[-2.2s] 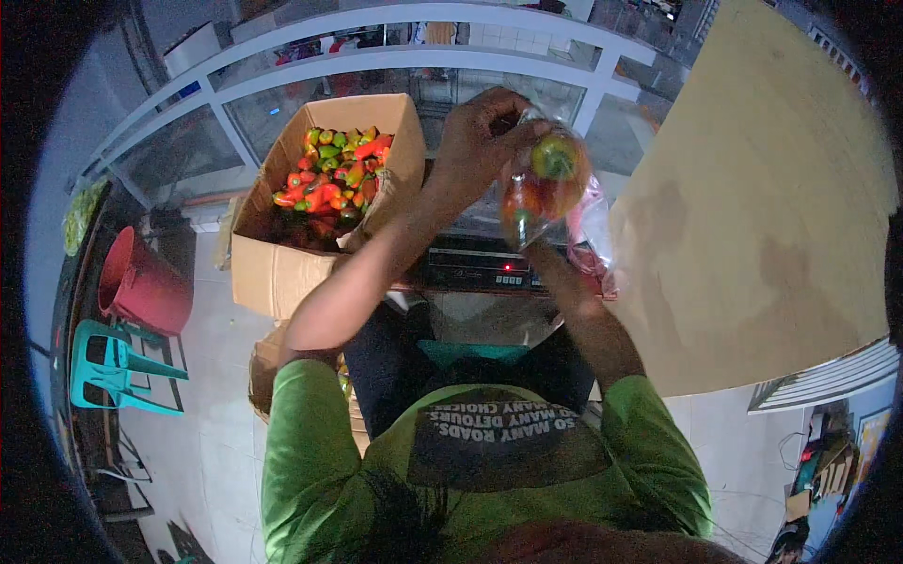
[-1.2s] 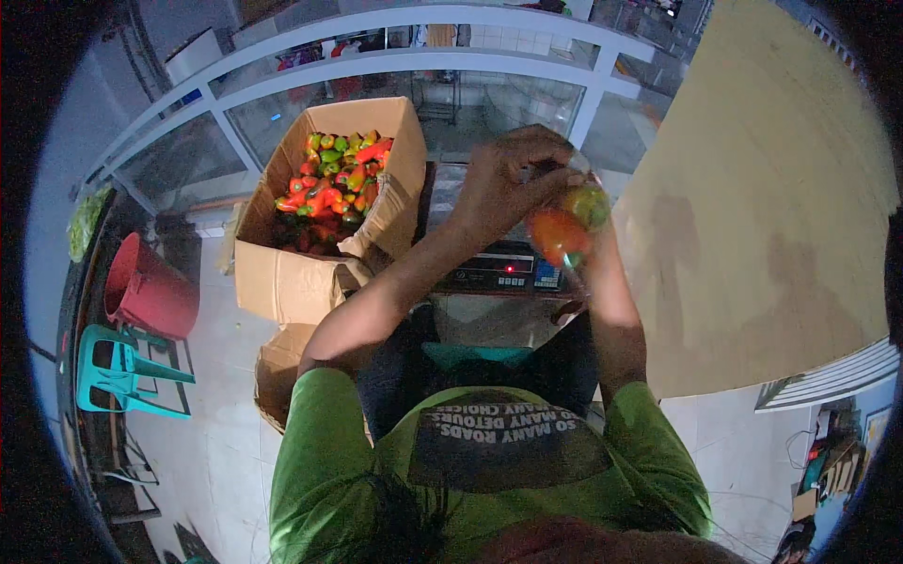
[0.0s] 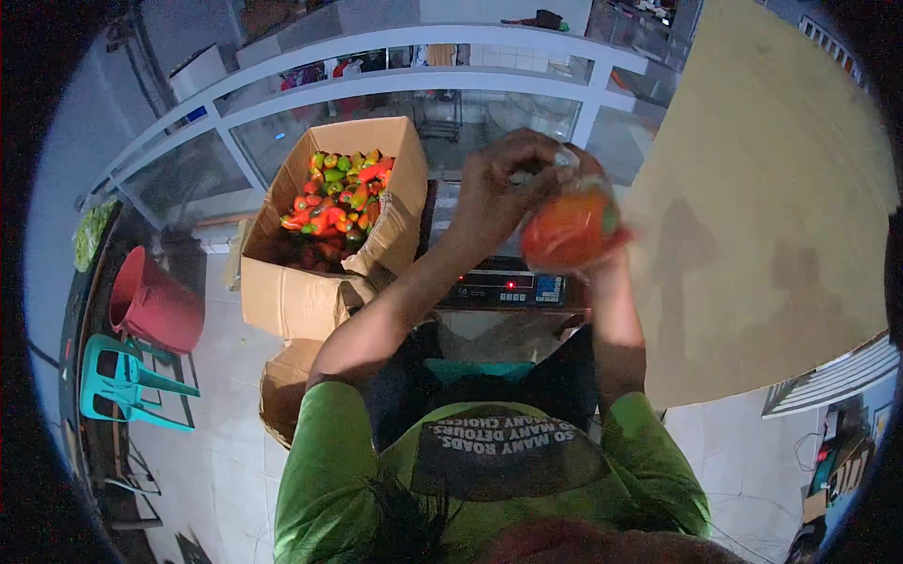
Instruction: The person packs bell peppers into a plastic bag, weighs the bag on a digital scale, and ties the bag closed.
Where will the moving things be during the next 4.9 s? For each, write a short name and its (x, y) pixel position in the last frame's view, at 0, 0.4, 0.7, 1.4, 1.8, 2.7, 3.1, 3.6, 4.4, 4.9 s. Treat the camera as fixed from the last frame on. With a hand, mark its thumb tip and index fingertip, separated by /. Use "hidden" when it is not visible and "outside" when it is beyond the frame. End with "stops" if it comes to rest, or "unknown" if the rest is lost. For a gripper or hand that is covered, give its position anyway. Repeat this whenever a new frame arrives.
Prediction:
clear plastic bag of bell peppers: (571, 223) (572, 185) (518, 203) (567, 214) (522, 242) (509, 233) (525, 219) (529, 210) (530, 220) (521, 241)
left hand: (562, 175)/(562, 164) (545, 153)/(536, 159) (515, 180)/(505, 179) (555, 178)/(545, 172) (515, 216)/(509, 207) (510, 211)/(500, 208) (521, 196)/(512, 193) (522, 185)/(514, 183) (527, 209)/(526, 190) (515, 220)/(515, 212)
right hand: (585, 162)/(568, 157) (553, 195)/(528, 180) (533, 207)/(524, 205) (545, 209)/(525, 203) (538, 229)/(539, 221) (514, 229)/(516, 224) (531, 187)/(537, 188) (533, 181)/(537, 184) (536, 192)/(537, 185) (523, 219)/(528, 210)

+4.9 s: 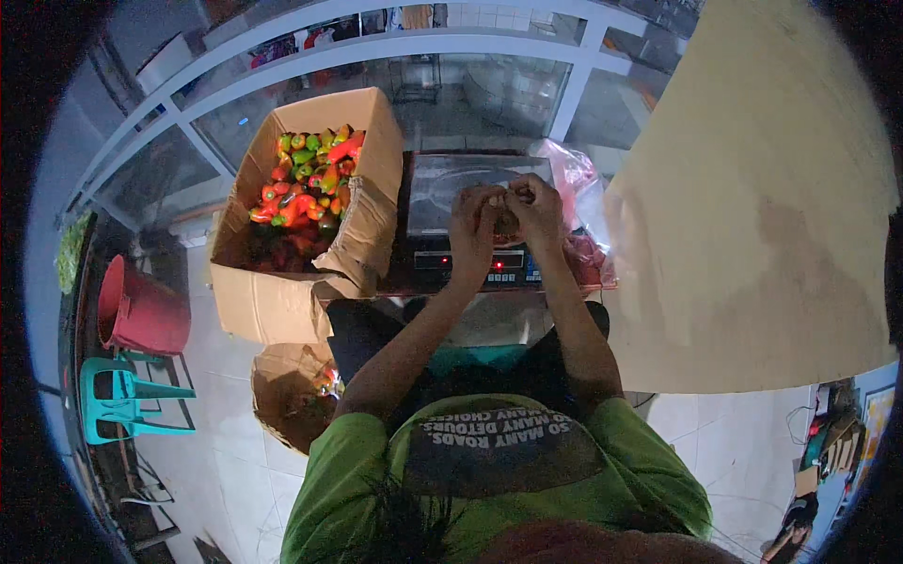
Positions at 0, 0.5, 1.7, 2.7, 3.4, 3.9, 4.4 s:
clear plastic bag of bell peppers: (505, 223) (507, 228) (506, 236) (449, 302) (252, 400) (326, 409) (326, 399)
left hand: (497, 202)/(497, 191) (502, 204)/(496, 194) (506, 211)/(502, 198) (422, 238)/(419, 235) (215, 384)/(219, 387) (303, 405)/(302, 407) (331, 399)/(330, 401)
right hand: (506, 197)/(512, 186) (508, 206)/(515, 202) (515, 214)/(515, 206) (465, 269)/(465, 255) (599, 193)/(593, 193) (596, 234)/(597, 229) (632, 242)/(639, 247)

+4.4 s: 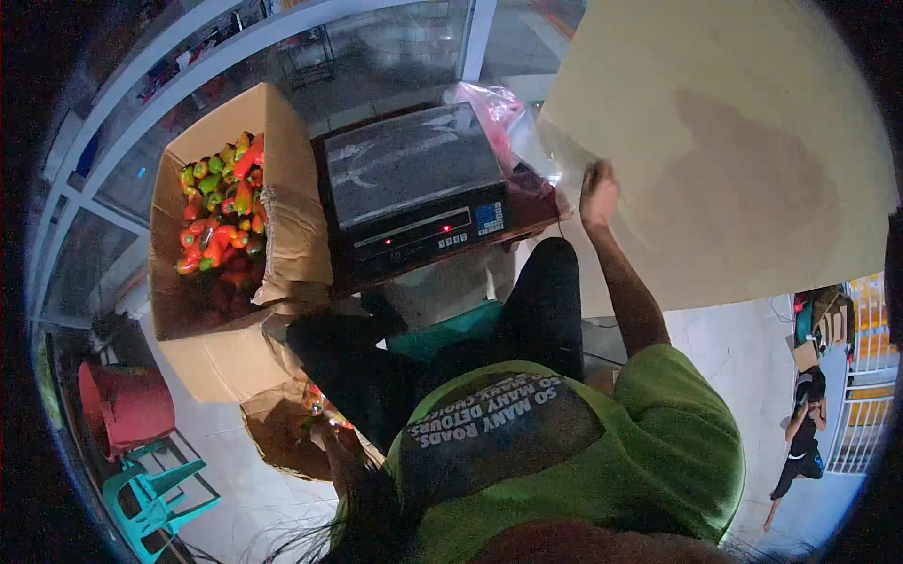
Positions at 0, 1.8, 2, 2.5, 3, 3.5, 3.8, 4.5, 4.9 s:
empty clear plastic bag: (553, 152) (529, 152) (528, 155) (528, 155) (526, 149) (523, 153) (532, 146) (526, 113) (532, 91)
left hand: (325, 411)/(326, 414) (307, 366)/(294, 366) (306, 366)/(299, 368) (299, 367)/(291, 369) (309, 365)/(290, 368) (306, 366)/(286, 365) (308, 358)/(289, 354) (307, 361)/(296, 361) (296, 369)/(298, 366)
right hand: (581, 168)/(588, 171) (551, 159)/(542, 152) (552, 166)/(543, 158) (548, 167)/(538, 160) (545, 147)/(535, 143) (523, 187)/(526, 181) (538, 170)/(542, 162) (557, 92)/(558, 88) (565, 51)/(566, 50)

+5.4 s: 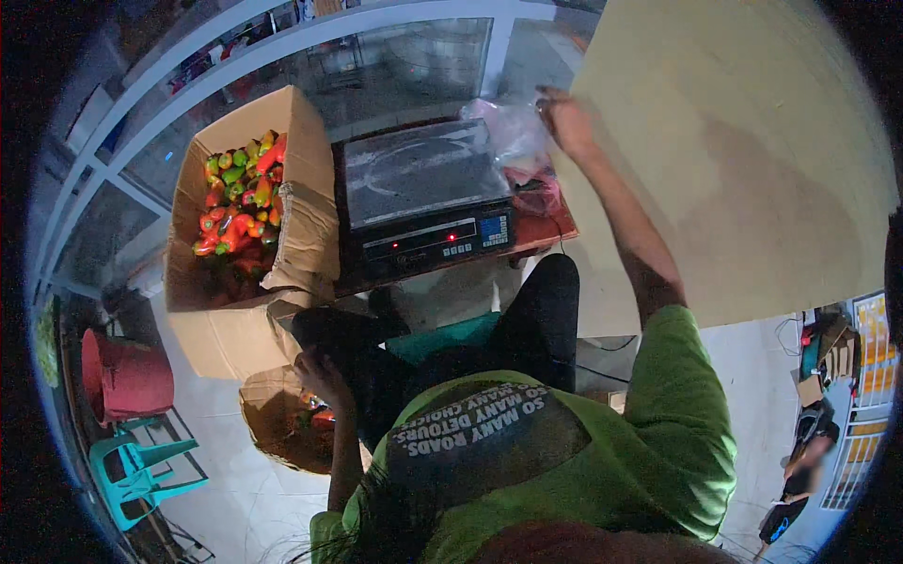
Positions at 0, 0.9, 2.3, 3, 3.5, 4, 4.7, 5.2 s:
empty clear plastic bag: (519, 133) (525, 173) (445, 179) (416, 190) (424, 213) (436, 220) (431, 237) (438, 233)
left hand: (325, 352)/(311, 347) (328, 350)/(316, 347) (389, 223)/(362, 192) (321, 224)/(311, 211) (408, 183)/(409, 177) (405, 178)/(407, 176) (397, 174)/(405, 176) (406, 171)/(411, 172)
right hand: (551, 106)/(548, 96) (510, 167)/(518, 170) (505, 124)/(490, 132) (517, 143)/(514, 137) (439, 170)/(443, 157) (436, 177)/(441, 175) (452, 178)/(458, 177) (457, 180)/(468, 180)

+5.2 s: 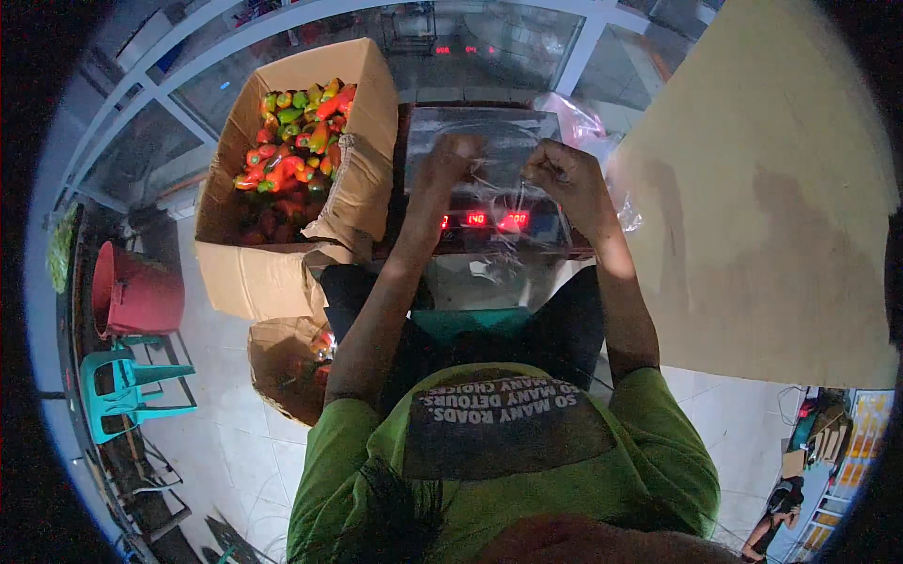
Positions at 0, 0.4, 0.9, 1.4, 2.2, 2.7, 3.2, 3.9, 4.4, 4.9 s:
empty clear plastic bag: (497, 219) (491, 227) (486, 225) (481, 224) (479, 203) (485, 199) (491, 199) (494, 199) (478, 240) (483, 240)
left hand: (479, 149)/(482, 151) (490, 171)/(483, 178) (470, 174)/(466, 178) (471, 171)/(467, 170) (421, 155)/(420, 169) (420, 154)/(417, 161) (428, 156)/(427, 164) (451, 169)/(447, 176) (463, 182)/(461, 187) (464, 176)/(453, 190)
right hand: (527, 171)/(537, 173) (520, 174)/(526, 170) (517, 184)/(523, 188) (505, 188)/(509, 187) (535, 175)/(539, 184) (554, 153)/(552, 159) (557, 160)/(556, 164) (568, 152)/(571, 127) (488, 186)/(496, 186) (491, 186)/(493, 188)

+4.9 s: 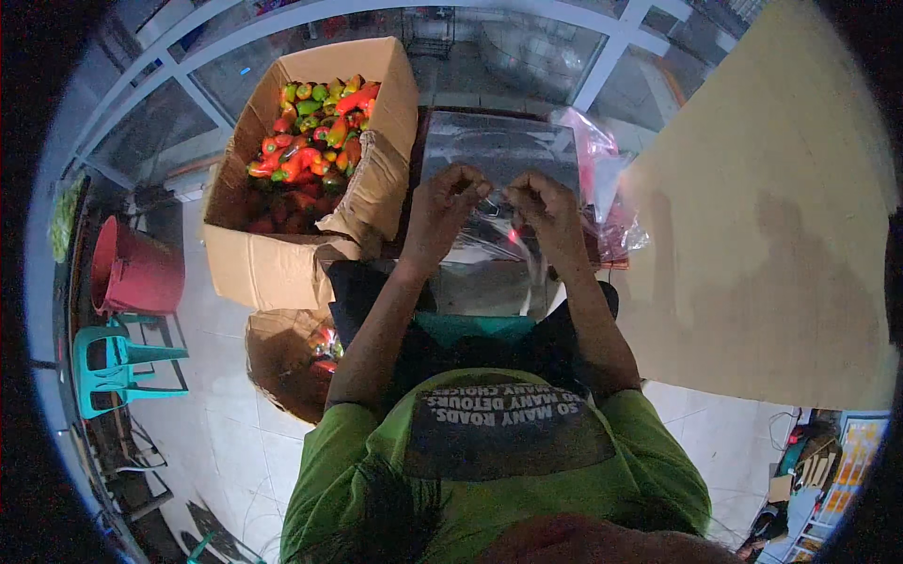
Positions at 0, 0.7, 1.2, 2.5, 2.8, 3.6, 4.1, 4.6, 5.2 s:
empty clear plastic bag: (498, 247) (497, 238) (503, 248) (494, 240) (506, 244) (508, 260) (517, 231) (507, 237) (510, 243)
left hand: (485, 182)/(472, 195) (483, 182)/(474, 190) (492, 190)/(484, 191) (499, 184)/(493, 185) (490, 179)/(489, 181) (499, 188)/(506, 186) (492, 187)/(509, 183) (465, 163)/(479, 171) (457, 180)/(480, 184)
right hand: (510, 194)/(512, 196) (516, 186)/(521, 193) (513, 187)/(512, 183) (515, 185)/(516, 183) (515, 187)/(511, 185) (543, 165)/(528, 172) (588, 181)/(574, 156) (550, 175)/(537, 172) (560, 194)/(544, 190)

